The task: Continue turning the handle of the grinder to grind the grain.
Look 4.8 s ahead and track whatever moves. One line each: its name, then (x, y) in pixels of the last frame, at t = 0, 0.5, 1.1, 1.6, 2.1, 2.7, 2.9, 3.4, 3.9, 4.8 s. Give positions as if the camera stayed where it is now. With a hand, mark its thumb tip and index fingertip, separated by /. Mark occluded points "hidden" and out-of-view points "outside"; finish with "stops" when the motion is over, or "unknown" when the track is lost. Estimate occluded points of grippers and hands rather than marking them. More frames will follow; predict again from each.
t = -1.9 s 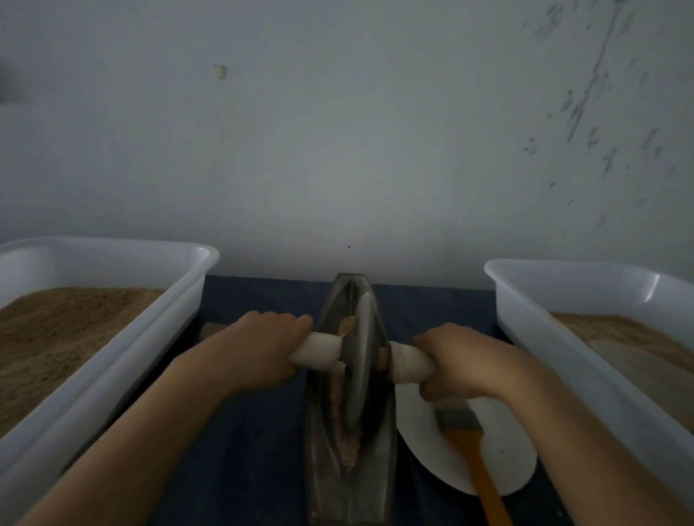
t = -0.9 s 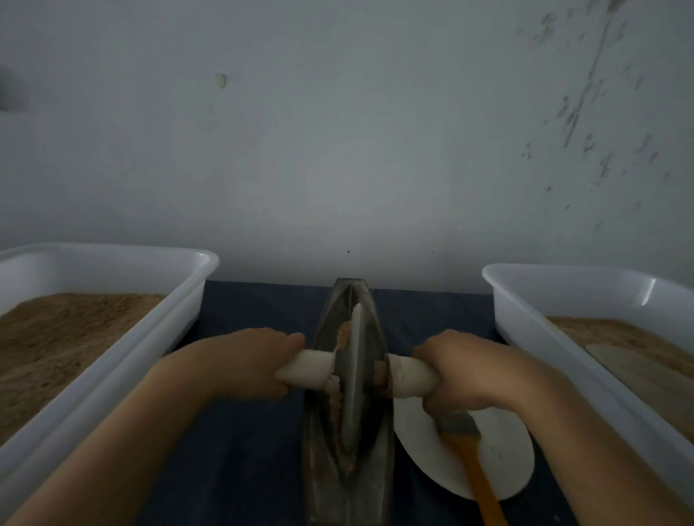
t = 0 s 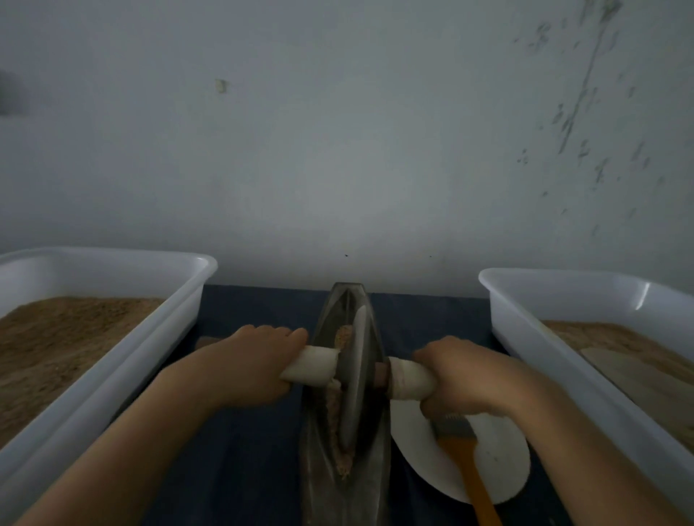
metal grinding wheel with wrapped wooden handle: (356, 372) (352, 331) (352, 378) (355, 331) (353, 369) (354, 333) (353, 339) (357, 374) (352, 334) (353, 333)
left hand: (303, 374)/(308, 348) (304, 343)/(310, 316) (291, 395)/(310, 366) (308, 334)/(319, 299) (296, 387)/(309, 357) (305, 338)/(313, 307) (306, 345)/(311, 313) (297, 391)/(308, 362) (305, 340)/(310, 310) (309, 338)/(312, 307)
right hand: (423, 405)/(414, 390) (394, 346)/(397, 329) (426, 412)/(419, 396) (394, 348)/(399, 332) (420, 396)/(413, 381) (391, 348)/(396, 329) (394, 352)/(396, 335) (424, 408)/(417, 394) (395, 345)/(398, 328) (386, 339)/(388, 327)

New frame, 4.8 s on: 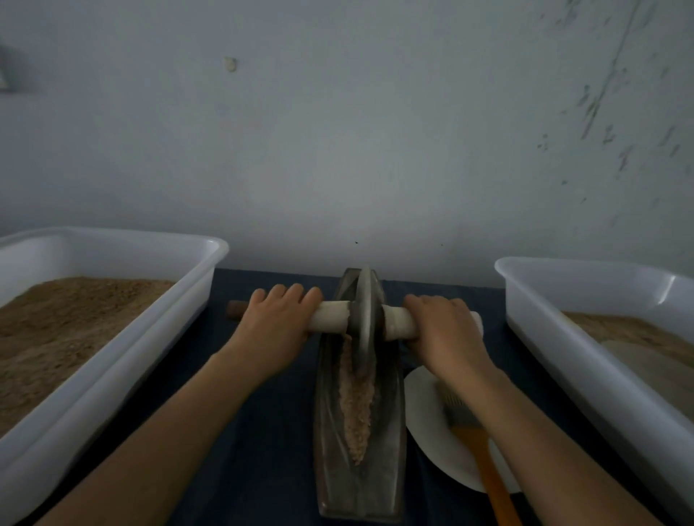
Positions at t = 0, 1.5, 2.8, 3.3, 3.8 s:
metal grinding wheel with wrapped wooden handle: (365, 320) (368, 353) (371, 362) (362, 321) (372, 367)
left hand: (320, 324)/(324, 292) (309, 367)/(320, 335) (308, 377)/(321, 348) (311, 329)/(322, 300) (304, 383)/(318, 353)
right hand: (398, 326)/(401, 314) (411, 381)/(413, 367) (419, 395)/(419, 383) (397, 327)/(398, 316) (422, 408)/(417, 389)

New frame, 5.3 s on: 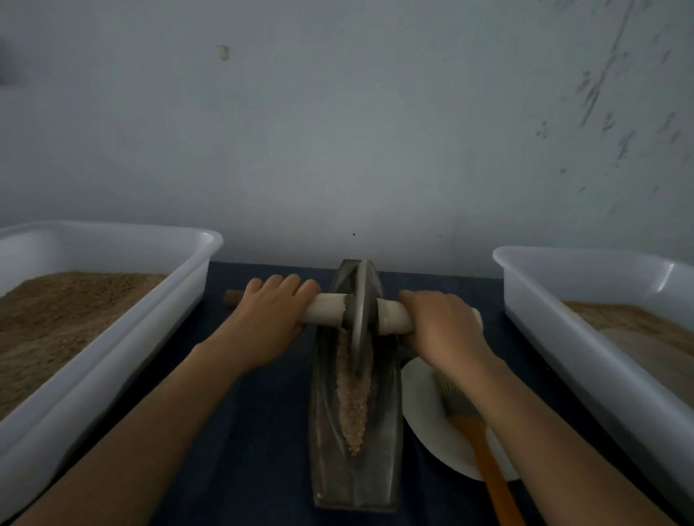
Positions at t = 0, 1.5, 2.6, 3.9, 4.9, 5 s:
metal grinding wheel with wrapped wooden handle: (362, 313) (364, 337) (369, 351) (365, 347) (366, 354) (364, 343)
left hand: (313, 317)/(321, 289) (309, 352)/(318, 320) (305, 361)/(318, 330) (303, 364)/(313, 336) (301, 372)/(313, 344) (304, 362)/(314, 334)
right hand: (395, 323)/(396, 311) (404, 365)/(407, 351) (416, 386)/(418, 375) (412, 380)/(419, 368) (417, 388)/(424, 376) (407, 374)/(411, 361)

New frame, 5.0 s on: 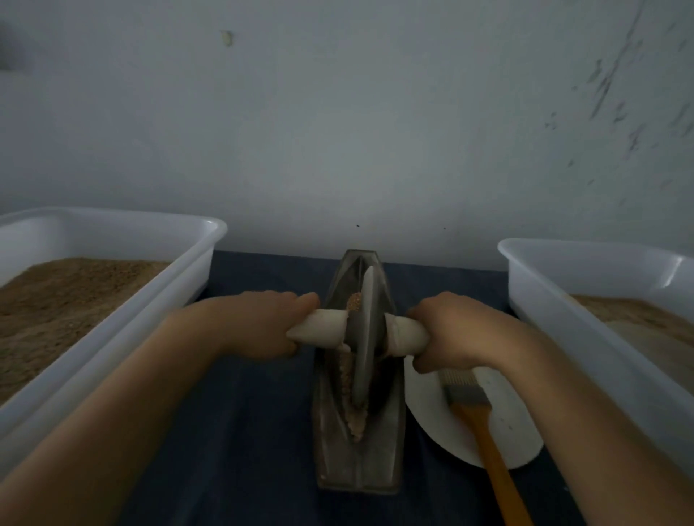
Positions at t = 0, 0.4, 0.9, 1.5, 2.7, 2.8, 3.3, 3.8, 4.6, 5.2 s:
metal grinding wheel with wrapped wooden handle: (368, 332) (366, 298) (371, 341) (366, 301) (366, 311) (367, 324) (366, 320) (368, 315) (366, 296) (366, 344)
left hand: (308, 349)/(317, 322) (315, 302)/(326, 270) (307, 355)/(319, 328) (316, 308)/(325, 276) (316, 314)/(324, 284) (312, 331)/(323, 300) (310, 329)/(316, 303) (315, 318)/(324, 288) (314, 302)/(325, 272) (298, 366)/(315, 334)
right hand: (410, 362)/(414, 350) (398, 305)/(401, 293) (419, 375)/(426, 363) (400, 312)/(400, 299) (402, 329)/(402, 319) (405, 351)/(406, 338) (399, 339)/(399, 325) (402, 337)/(404, 327) (399, 304)/(400, 296) (417, 379)/(421, 366)

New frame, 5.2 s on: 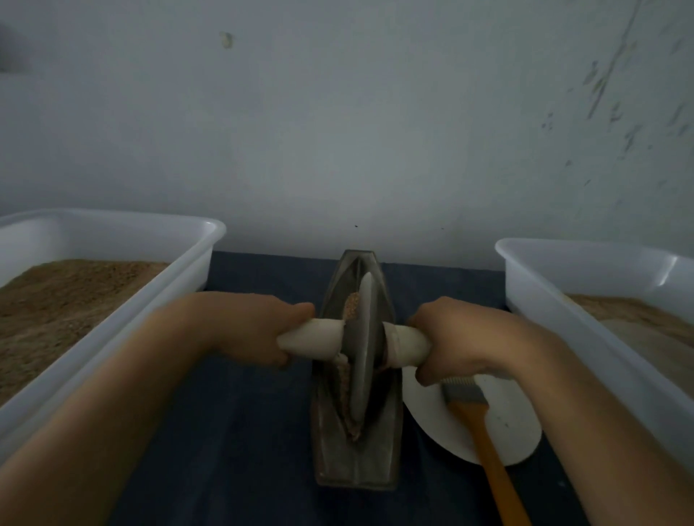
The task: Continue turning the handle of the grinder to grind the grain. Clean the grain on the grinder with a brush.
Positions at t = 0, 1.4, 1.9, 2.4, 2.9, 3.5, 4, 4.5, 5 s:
metal grinding wheel with wrapped wooden handle: (364, 343) (365, 307) (358, 298) (364, 320) (359, 296) stops
orange-handled brush: (477, 424) (477, 424) (477, 424) (477, 424) (477, 424) (477, 428) (445, 391) (414, 356) (386, 324)
left hand: (297, 365)/(313, 334) (314, 308)/(322, 281) (315, 302)/(319, 275) (315, 320)/(323, 294) (317, 301)/(320, 273) (316, 300)/(319, 272) unknown
right hand: (415, 378)/(419, 364) (398, 335)/(404, 324) (401, 312)/(403, 308) (395, 345)/(398, 316) (387, 314)/(380, 277) (468, 494)/(463, 504) unknown

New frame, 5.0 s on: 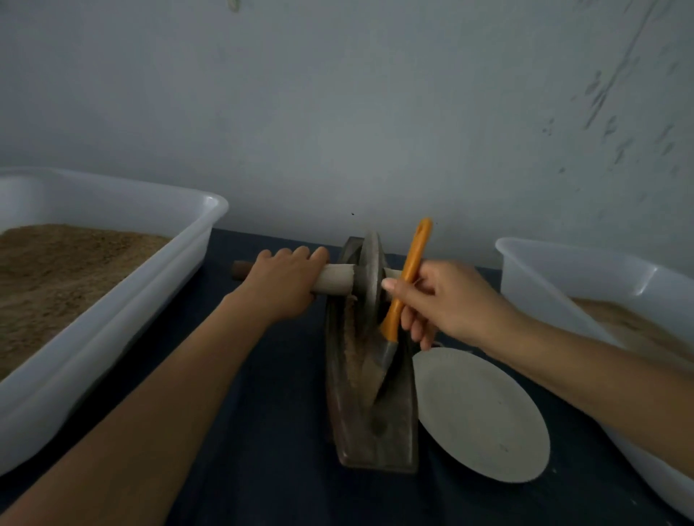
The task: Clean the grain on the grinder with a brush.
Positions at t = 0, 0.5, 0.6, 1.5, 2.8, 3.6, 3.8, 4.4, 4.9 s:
metal grinding wheel with wrapped wooden handle: (370, 281) (370, 281) (370, 282) (368, 284) (364, 331) (364, 330) (363, 330) (362, 329) (360, 324)
orange-handled brush: (396, 312) (400, 319) (408, 299) (456, 305) (375, 266) (378, 259) (395, 240) (446, 205) (539, 441)
left hand: (319, 286)/(324, 257) (318, 286)/(323, 256) (318, 287)/(323, 256) (319, 287)/(329, 258) (290, 346)/(314, 300) (291, 347)/(315, 302) (293, 346)/(317, 302) (295, 347)/(317, 304) (285, 357)/(313, 306)
right hand: (380, 281)/(392, 299) (387, 288)/(400, 305) (398, 278)/(405, 292) (470, 290)/(458, 301) (371, 244)/(382, 258) (373, 243)/(378, 253) (390, 220)/(399, 238) (450, 183)/(451, 196) (548, 486)/(520, 445)

